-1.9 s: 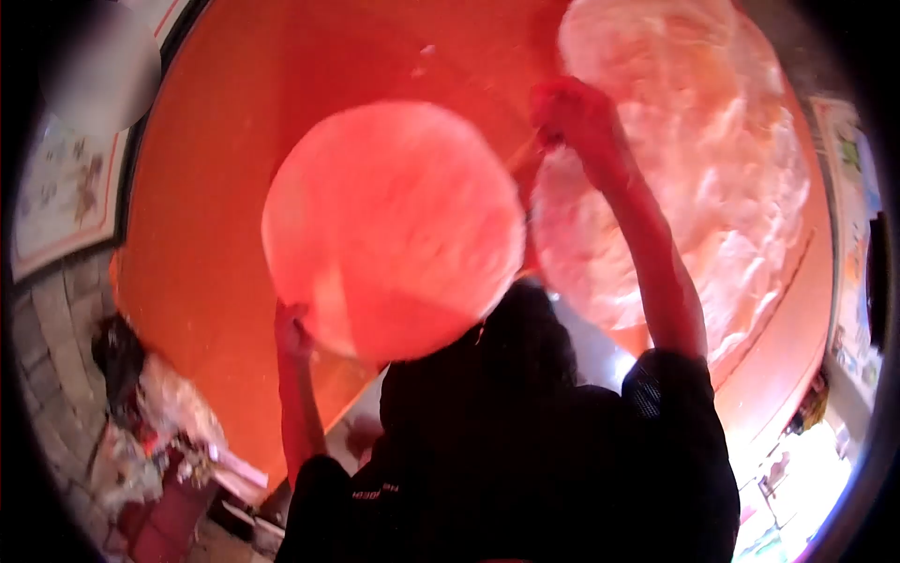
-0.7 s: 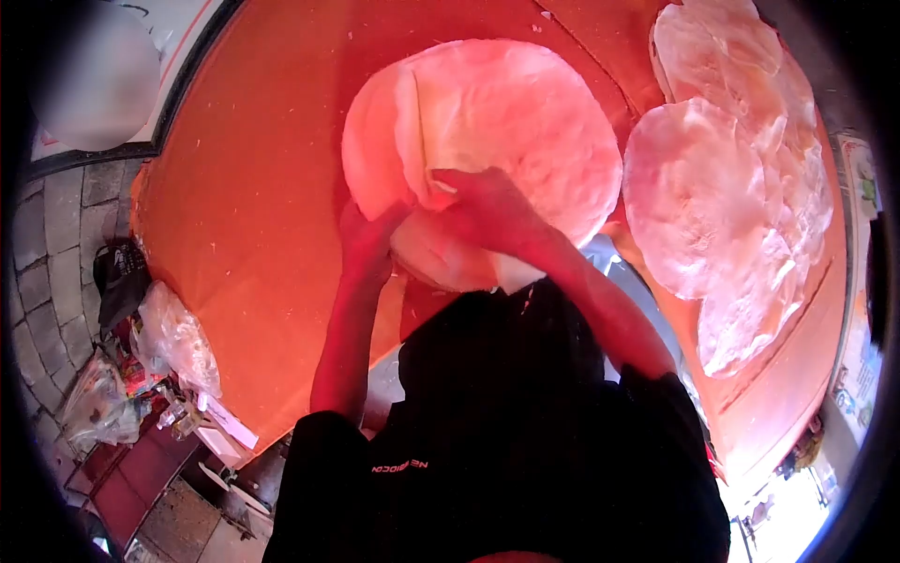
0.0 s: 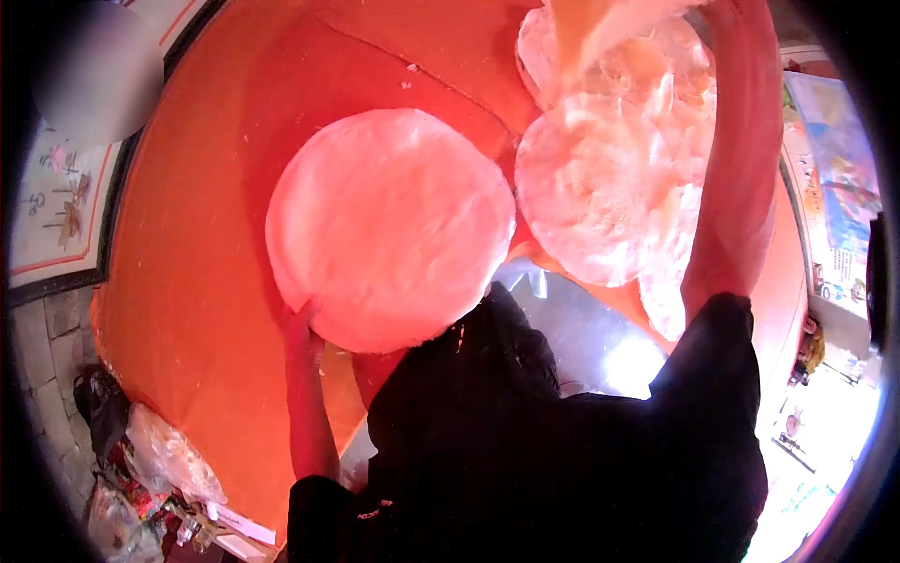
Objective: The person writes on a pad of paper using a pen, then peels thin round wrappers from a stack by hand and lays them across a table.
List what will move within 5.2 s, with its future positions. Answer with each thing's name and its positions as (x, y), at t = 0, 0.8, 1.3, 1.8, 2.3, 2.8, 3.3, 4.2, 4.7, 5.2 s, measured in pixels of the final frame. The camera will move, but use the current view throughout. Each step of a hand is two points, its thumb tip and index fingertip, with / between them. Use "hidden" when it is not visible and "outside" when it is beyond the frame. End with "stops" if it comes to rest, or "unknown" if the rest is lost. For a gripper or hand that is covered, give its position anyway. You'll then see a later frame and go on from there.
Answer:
stack of thin round wrappers: (391, 229) (394, 224) (386, 231) (384, 233) (376, 238) (365, 246) (356, 261) (328, 275) (314, 288) (324, 286)
thin round wrapper: (605, 21) (557, 66) (557, 66) (557, 66) (557, 66) (557, 66) (557, 66) hidden hidden hidden
thin round wrapper: (391, 229) (403, 209) (611, 107) (597, 200) (597, 200) (597, 200) (597, 200) (597, 200) hidden hidden
thin round wrapper: hidden hidden (386, 232) (386, 232) (390, 222) (378, 234) (440, 158) (504, 119) (504, 119) hidden
thin round wrapper: hidden hidden hidden hidden hidden hidden (356, 261) (334, 267) (335, 266) (406, 197)
left hand: (313, 294)/(301, 272) (320, 302)/(305, 271) (317, 297)/(307, 273) (300, 306)/(299, 281) (334, 288)/(317, 250) (330, 288)/(312, 255) (295, 316)/(279, 289) (293, 340)/(279, 307) (300, 343)/(282, 310) (269, 358)/(264, 338)
right hand: outside (387, 276)/(367, 249) (717, 114)/(707, 95) (673, 200)/(669, 191) (384, 280)/(372, 260) (365, 295)/(362, 274) (501, 158)/(491, 151) (348, 328)/(342, 292) (337, 320)/(340, 314) (425, 185)/(414, 177)

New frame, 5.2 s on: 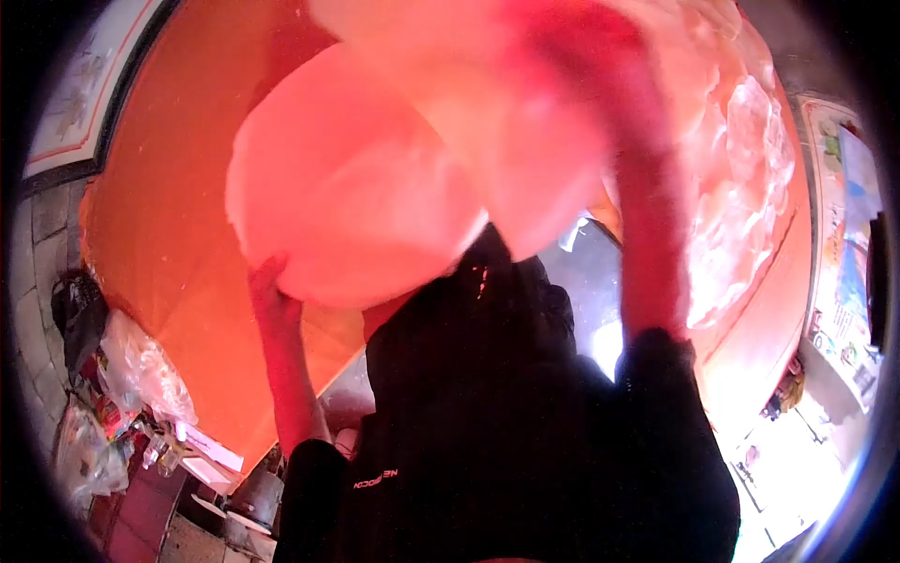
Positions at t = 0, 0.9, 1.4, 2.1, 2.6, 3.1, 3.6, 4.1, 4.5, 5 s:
stack of thin round wrappers: (359, 180) (304, 205) (314, 190) (341, 180) (326, 168) (296, 192) (298, 193) (303, 192) (329, 193) (340, 186)
thin round wrapper: (492, 91) (584, 95) stops
thin round wrapper: (359, 180) (329, 186) (326, 182) outside outside stops
thin round wrapper: hidden hidden hidden (341, 180) (326, 169) (319, 182) (319, 187) (319, 188) (351, 131) (731, 42)
left hand: (275, 256)/(272, 232) (280, 272)/(269, 240) (281, 273)/(270, 255) (275, 278)/(278, 259) (269, 276)/(260, 244) (270, 259)/(261, 233) (277, 261)/(264, 240) (277, 263)/(264, 240) (276, 287)/(271, 267) (281, 284)/(279, 257)
right hand: (570, 63)/(551, 53) (313, 256)/(310, 239) (312, 232)/(321, 232) unknown

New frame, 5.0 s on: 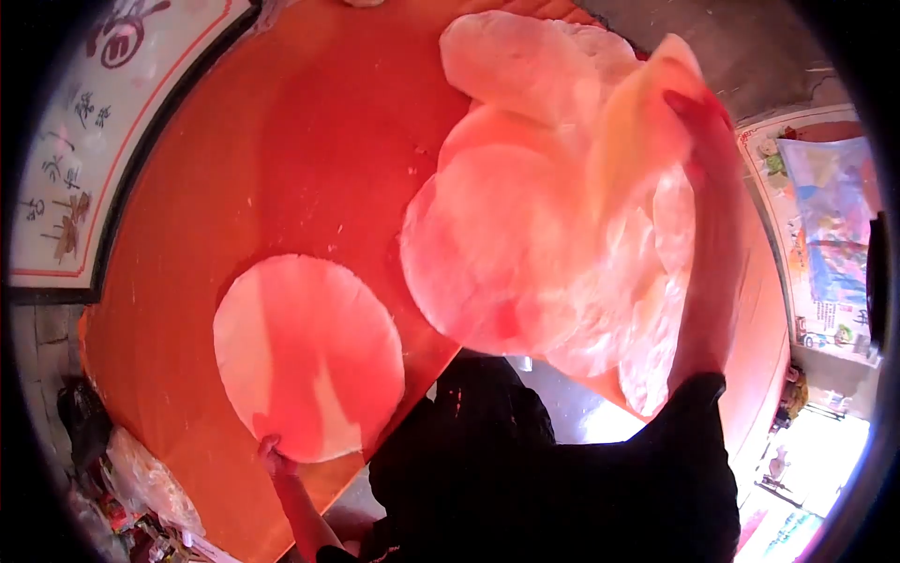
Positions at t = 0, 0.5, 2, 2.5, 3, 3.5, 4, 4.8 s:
stack of thin round wrappers: (309, 358) (304, 358) (281, 390) (303, 384) (295, 372) (269, 403) (269, 399) (306, 365)
thin round wrapper: (640, 148) outside hidden hidden hidden hidden hidden hidden
thin round wrapper: (309, 358) (309, 358) (295, 369) (314, 280) (472, 135) (472, 135) (472, 135) hidden
thin round wrapper: hidden hidden hidden (287, 394) (287, 394) (275, 389) (279, 388) (421, 175)
right hand: (674, 92)/(667, 73) (640, 19)/(635, 21) (293, 438)/(294, 421) (294, 287)/(301, 295) (516, 200)/(510, 186) (292, 436)/(287, 423) (285, 423)/(292, 418) (412, 71)/(396, 80)

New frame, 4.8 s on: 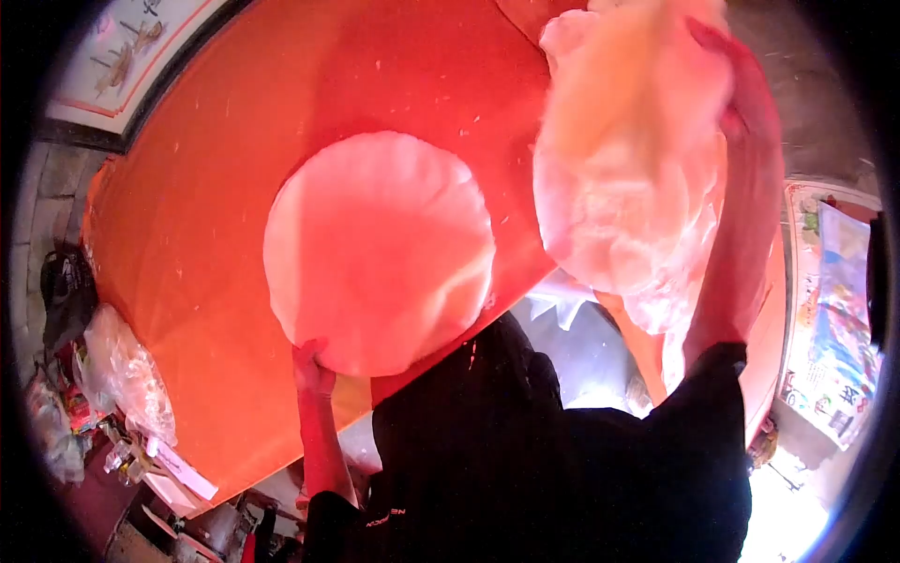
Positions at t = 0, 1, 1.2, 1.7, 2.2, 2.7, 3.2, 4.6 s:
stack of thin round wrappers: (380, 253) (370, 257) (365, 266) (362, 267) (360, 265) (357, 270) (377, 257) (376, 259)
thin round wrapper: (633, 91) (533, 59) (533, 59) (533, 59) (533, 59) (533, 59) (533, 59) hidden
thin round wrapper: (380, 253) (377, 244) (375, 252) (371, 257) (371, 255) (405, 213) (624, 47) (513, 28)
left hand: (318, 343)/(314, 321) (347, 340)/(327, 305) (342, 341)/(326, 312) (341, 338)/(330, 312) (340, 324)/(333, 301) (323, 348)/(313, 322) (324, 346)/(323, 324) (317, 344)/(323, 330)
right hand: (695, 29)/(674, 24) (396, 304)/(393, 291) (373, 327)/(382, 322) (362, 328)/(368, 305) (369, 311)/(368, 289) (448, 216)/(446, 221) outside (585, 75)/(586, 70)

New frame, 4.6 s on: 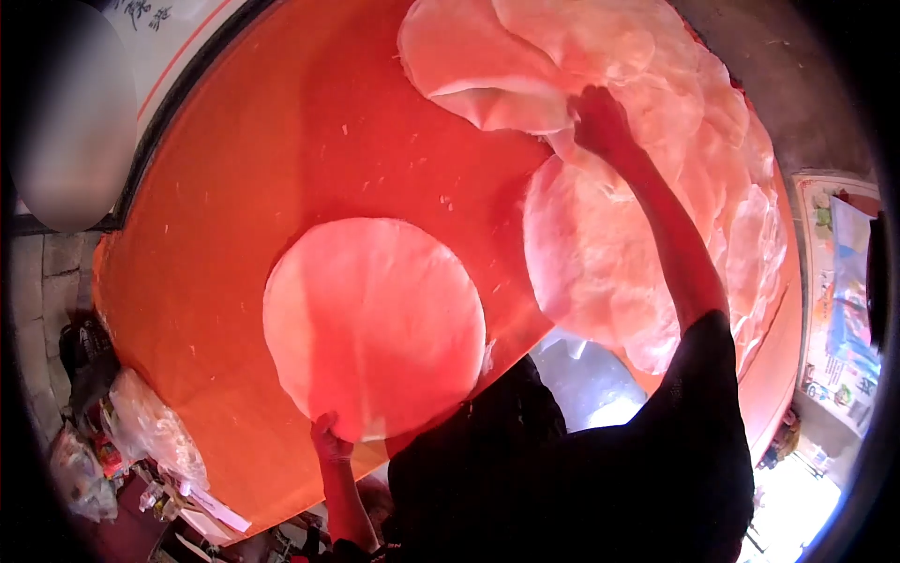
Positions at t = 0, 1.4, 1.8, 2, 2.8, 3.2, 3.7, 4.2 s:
stack of thin round wrappers: (374, 328) (348, 381) (356, 357) (364, 355) (343, 354) (335, 366) (319, 394) (339, 365)
thin round wrapper: (489, 59) (505, 126) (505, 126) (505, 126) hidden hidden hidden hidden
thin round wrapper: (374, 328) (358, 357) (359, 346) (366, 331) (467, 146) (507, 166) (495, 169) (495, 169)
thin round wrapper: hidden hidden hidden hidden (340, 351) (340, 351) (339, 342) (349, 263)
left hand: (327, 415)/(331, 400) (334, 431)/(324, 395) (339, 417)/(321, 392) (331, 428)/(314, 402) (308, 443)/(306, 417) (309, 455)/(300, 424) (320, 446)/(304, 422) (310, 437)/(306, 417)
right hand: (575, 109)/(575, 102) (361, 430)/(353, 404) (360, 414)/(358, 403) (369, 394)/(369, 385) (635, 24)/(620, 28) (559, 248)/(556, 234) (334, 427)/(340, 416) (401, 319)/(392, 309)

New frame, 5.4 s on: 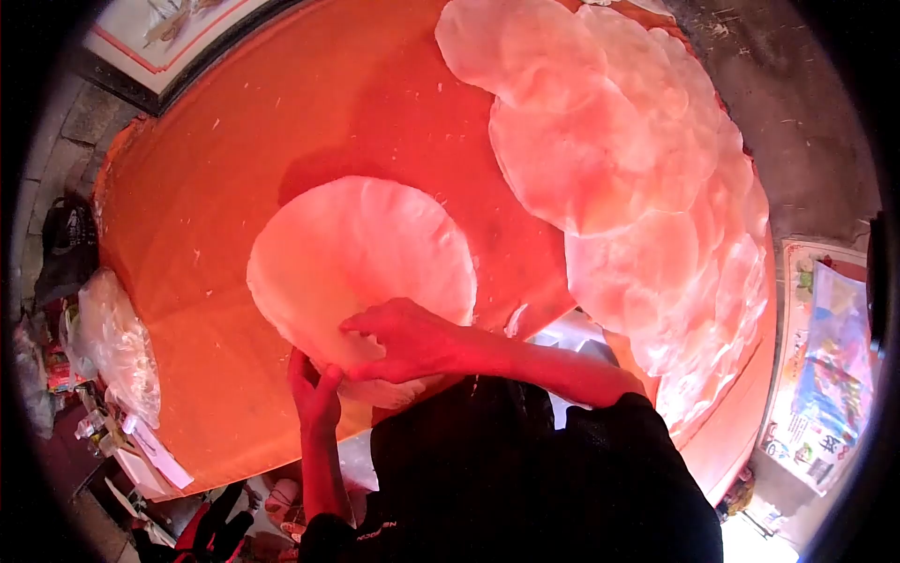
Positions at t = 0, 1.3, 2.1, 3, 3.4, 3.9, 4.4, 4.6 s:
stack of thin round wrappers: (363, 289) (348, 301) (366, 296) (364, 287) (356, 299) (351, 304) (341, 306) (348, 304)
thin round wrapper: (363, 289) (348, 286) (579, 43) (533, 18) hidden hidden hidden hidden
thin round wrapper: hidden hidden (366, 296) (366, 282) (361, 285) (527, 89) (426, 20) (426, 20)
left hand: (335, 366)/(315, 331) (331, 359)/(313, 337) (306, 370)/(303, 347) (332, 363)/(313, 334) (311, 360)/(295, 341) (284, 372)/(288, 356) (292, 378)/(285, 349) (323, 366)/(311, 339)
right hand: (369, 358)/(359, 319) (355, 351)/(358, 337) outside (362, 339)/(357, 320) (370, 340)/(370, 335) outside (492, 70)/(485, 63) (363, 310)/(358, 290)

